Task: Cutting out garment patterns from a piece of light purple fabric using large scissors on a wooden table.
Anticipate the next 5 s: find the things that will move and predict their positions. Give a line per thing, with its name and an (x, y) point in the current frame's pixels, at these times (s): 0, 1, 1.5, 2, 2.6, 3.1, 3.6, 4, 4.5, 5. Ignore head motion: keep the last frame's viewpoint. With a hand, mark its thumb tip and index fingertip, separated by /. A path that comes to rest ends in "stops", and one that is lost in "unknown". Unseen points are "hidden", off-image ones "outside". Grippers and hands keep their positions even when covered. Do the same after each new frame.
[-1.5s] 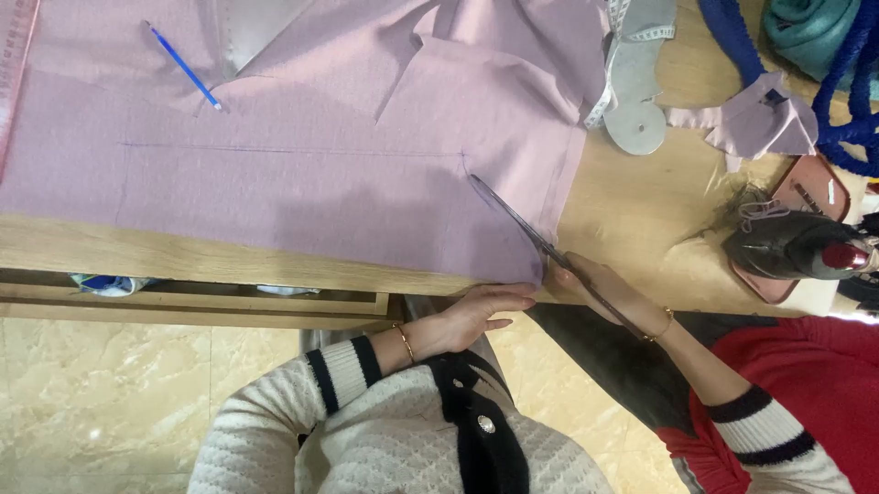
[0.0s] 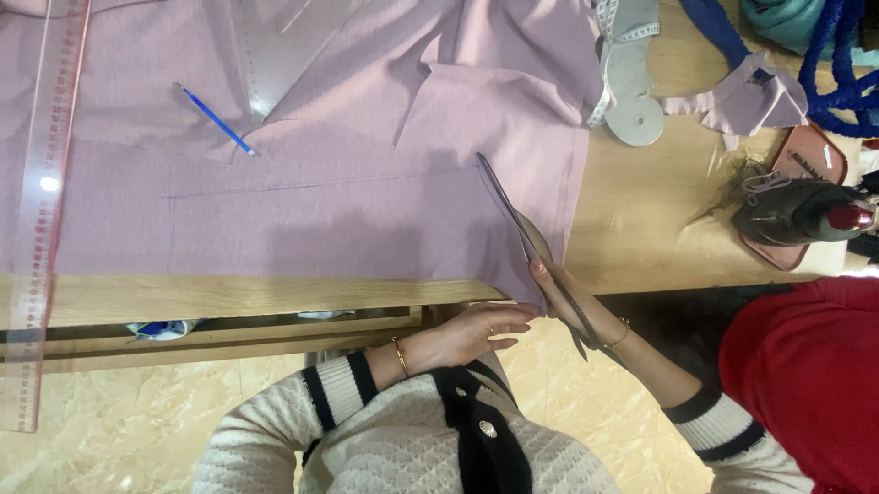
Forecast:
large tailor scissors: (536, 250) (520, 247) (569, 225) (552, 143) (538, 142) (509, 147) (469, 151) (444, 153) (418, 155) (390, 157)
left hand: (532, 316)/(539, 308) (509, 314)/(519, 310) (515, 248)/(514, 195) (521, 255)/(521, 201) (521, 255)/(523, 202) (521, 256)/(522, 202) (520, 257)/(520, 202) (519, 257)/(519, 203) (515, 259)/(515, 206) (511, 259)/(511, 208)
right hand: (536, 259)/(527, 286) (498, 241)/(496, 257) (560, 220)/(554, 219) (561, 158)/(537, 160) (552, 153)/(561, 157) (521, 159)/(528, 163) (473, 171)/(472, 165) (452, 174)/(455, 172) (416, 172)/(435, 172) (392, 170)/(422, 169)

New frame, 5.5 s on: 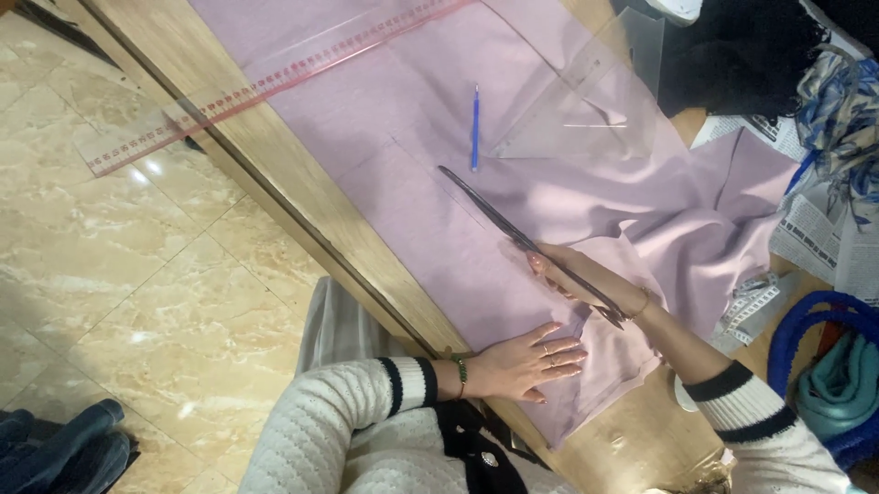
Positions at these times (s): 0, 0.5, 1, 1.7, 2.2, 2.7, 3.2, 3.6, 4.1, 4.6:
large tailor scissors: (525, 243) (501, 225) (487, 213) (479, 208) (504, 227) (585, 330) (605, 347) (368, 337) (325, 253) (296, 223)
left hand: (543, 402)/(579, 368) (542, 405)/(579, 369) (543, 404)/(579, 368) (542, 404)/(580, 369) (542, 391)/(573, 361) (488, 327)/(516, 279) (503, 315)/(526, 263) (341, 217)/(361, 161) (317, 178)/(332, 167) (307, 157)/(347, 160)
right hand: (521, 249)/(531, 272) (503, 242)/(503, 260) (487, 230)/(482, 243) (476, 221)/(499, 240) (494, 248)/(508, 247) (561, 345)/(589, 351) (586, 348)/(599, 354) (359, 363)/(342, 368) (323, 271)/(288, 301) (278, 232)/(257, 234)

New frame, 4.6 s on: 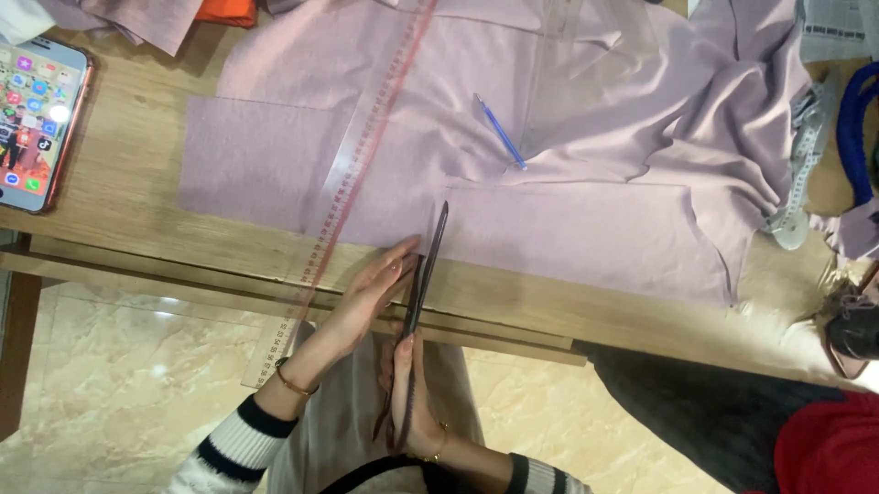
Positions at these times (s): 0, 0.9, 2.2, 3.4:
large tailor scissors: (412, 318) (414, 309) (420, 283) (809, 288)
long clear ruler with red markings: (352, 154) (352, 154) (352, 154) (362, 119)
left hand: (397, 268)/(414, 238) (398, 260)/(419, 244) (387, 254)/(414, 242) (335, 271)/(296, 274)
right hand: (408, 338)/(388, 347) (410, 329)/(386, 343) (423, 294)/(400, 316) (770, 302)/(808, 284)

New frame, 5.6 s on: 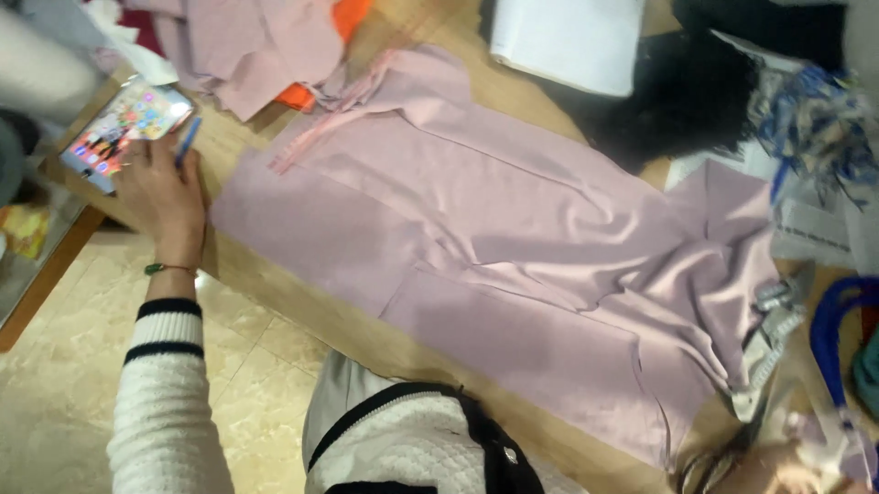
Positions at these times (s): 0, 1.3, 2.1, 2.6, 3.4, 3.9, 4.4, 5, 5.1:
blue pen: (187, 141) hidden hidden hidden (167, 154) stops
large light purple fabric: (501, 226) (501, 226) (513, 222) (505, 245) (509, 252) (511, 273) (536, 261) (553, 254) (551, 258)
light purple fabric sleeve piece: (529, 354) (489, 361) (427, 81) (427, 81) (427, 81) (427, 81) (439, 61) (449, 60) (449, 60)
left hand: (193, 155)/(177, 146) (456, 347)/(453, 337) (431, 268)/(431, 243) (328, 306)/(326, 292) (435, 224)/(421, 163) (444, 199)/(439, 144) (457, 108)/(455, 72) (441, 220)/(424, 171) (406, 227)/(380, 174)

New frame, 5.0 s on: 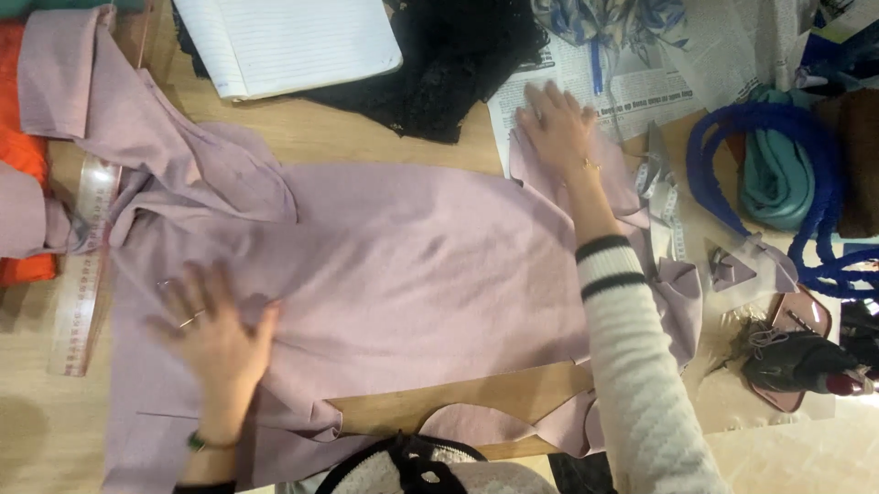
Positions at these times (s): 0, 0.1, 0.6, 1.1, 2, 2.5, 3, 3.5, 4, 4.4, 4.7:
light purple fabric sleeve piece: (165, 130) (165, 130) (165, 130) (144, 147) (512, 276) (498, 346) (414, 380) (463, 424) (429, 310) (415, 294) (406, 273)
left hand: (281, 302)/(232, 263) (250, 328)/(185, 292) (283, 284)/(277, 257) (236, 190)/(201, 168) (368, 328)/(374, 308) (380, 306)/(357, 239) (434, 418)/(431, 373) (349, 459)/(354, 475) (319, 236)/(307, 224) (282, 251)/(272, 235) (263, 233)/(250, 221)
right hand: (521, 112)/(526, 89) (524, 103)/(530, 77) (516, 190)/(526, 171) (585, 160)/(600, 137) (468, 288)/(463, 251) (528, 344)/(502, 321) (439, 383)/(430, 368) (561, 390)/(548, 364) (539, 252)/(542, 242) (551, 275)/(559, 266) (545, 227)/(555, 216)

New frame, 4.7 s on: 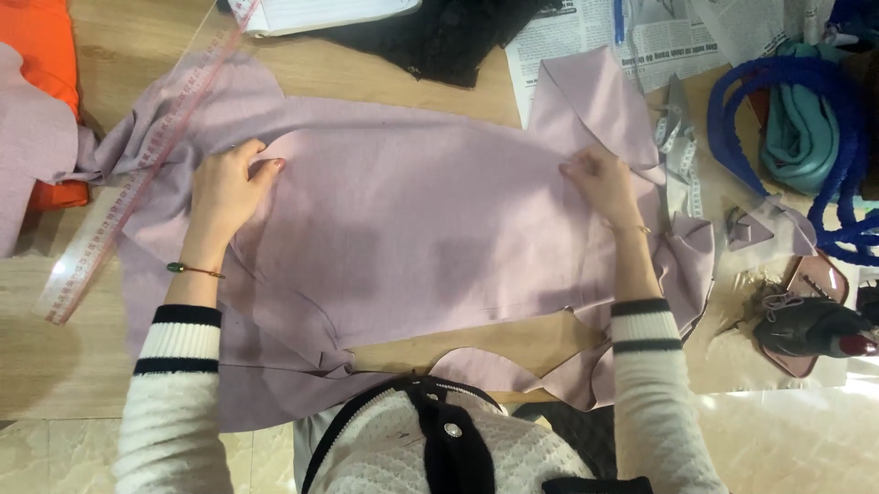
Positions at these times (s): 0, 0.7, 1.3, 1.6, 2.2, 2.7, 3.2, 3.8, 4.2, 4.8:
light purple fabric sleeve piece: (419, 220) (425, 223) (420, 220) (417, 223) (417, 223) (424, 224) (406, 238) (394, 232) (394, 232) (411, 220)
left hand: (281, 166)/(268, 155) (301, 141)/(291, 142) (268, 238)/(234, 207) (311, 358)/(303, 333) (273, 391)/(266, 387) (259, 263)/(233, 258) (260, 241)/(237, 243) (245, 233)/(219, 224) (222, 182)/(184, 157) (262, 225)/(234, 236)
right hand: (560, 172)/(570, 162) (579, 241)/(587, 251) (606, 314)/(609, 301) (607, 340)/(603, 329) (523, 307)/(519, 290) (416, 269)/(413, 252) (373, 155)/(371, 132) (339, 139)/(339, 113) (337, 138)/(331, 106) (389, 337)/(385, 318)

